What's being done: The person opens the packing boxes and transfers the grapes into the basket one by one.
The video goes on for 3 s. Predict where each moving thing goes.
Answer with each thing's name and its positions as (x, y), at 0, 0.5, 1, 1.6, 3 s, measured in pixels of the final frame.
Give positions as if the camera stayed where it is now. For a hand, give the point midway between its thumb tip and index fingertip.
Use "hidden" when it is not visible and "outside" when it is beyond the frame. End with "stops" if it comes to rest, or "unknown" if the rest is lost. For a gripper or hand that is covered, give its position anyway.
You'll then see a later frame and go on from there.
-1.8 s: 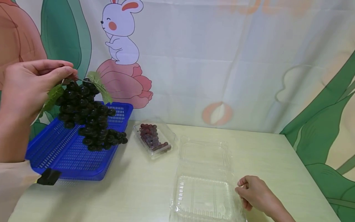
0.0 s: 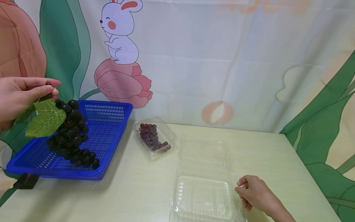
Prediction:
bunch of black grapes with green leaves: (68, 133) (72, 139) (79, 143) (89, 141) (98, 139)
left hand: (65, 87) (72, 102) (83, 110) (91, 113) (97, 111)

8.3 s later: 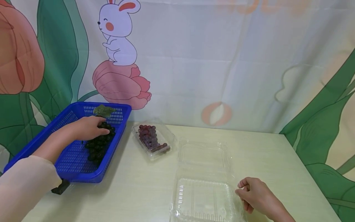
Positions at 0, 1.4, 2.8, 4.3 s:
left hand: (111, 125) (116, 140) (110, 158) (110, 160)

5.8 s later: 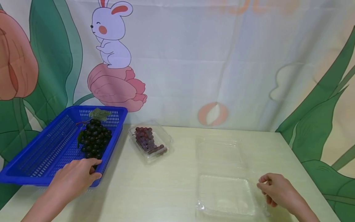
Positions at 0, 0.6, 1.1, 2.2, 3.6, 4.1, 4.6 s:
empty clear plastic clamshell box: (224, 178) (230, 176) (235, 174) (247, 168) hidden hidden (267, 163)
right hand: (245, 177) (249, 174) (255, 172) (266, 168) unknown

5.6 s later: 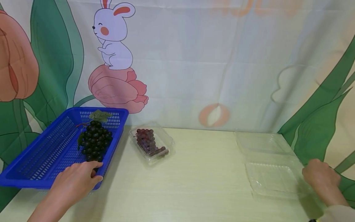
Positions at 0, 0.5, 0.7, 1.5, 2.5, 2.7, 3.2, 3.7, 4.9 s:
right hand: (292, 163) (292, 163) (290, 162) (283, 156) (256, 146) (251, 146) (238, 144) (226, 143) (202, 143)

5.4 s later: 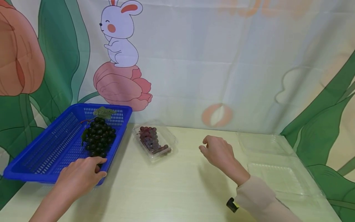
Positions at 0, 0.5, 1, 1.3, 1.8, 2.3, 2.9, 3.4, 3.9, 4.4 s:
right hand: (196, 141) (188, 140) (182, 138) (180, 138) (177, 137) (174, 136) (173, 137) stops

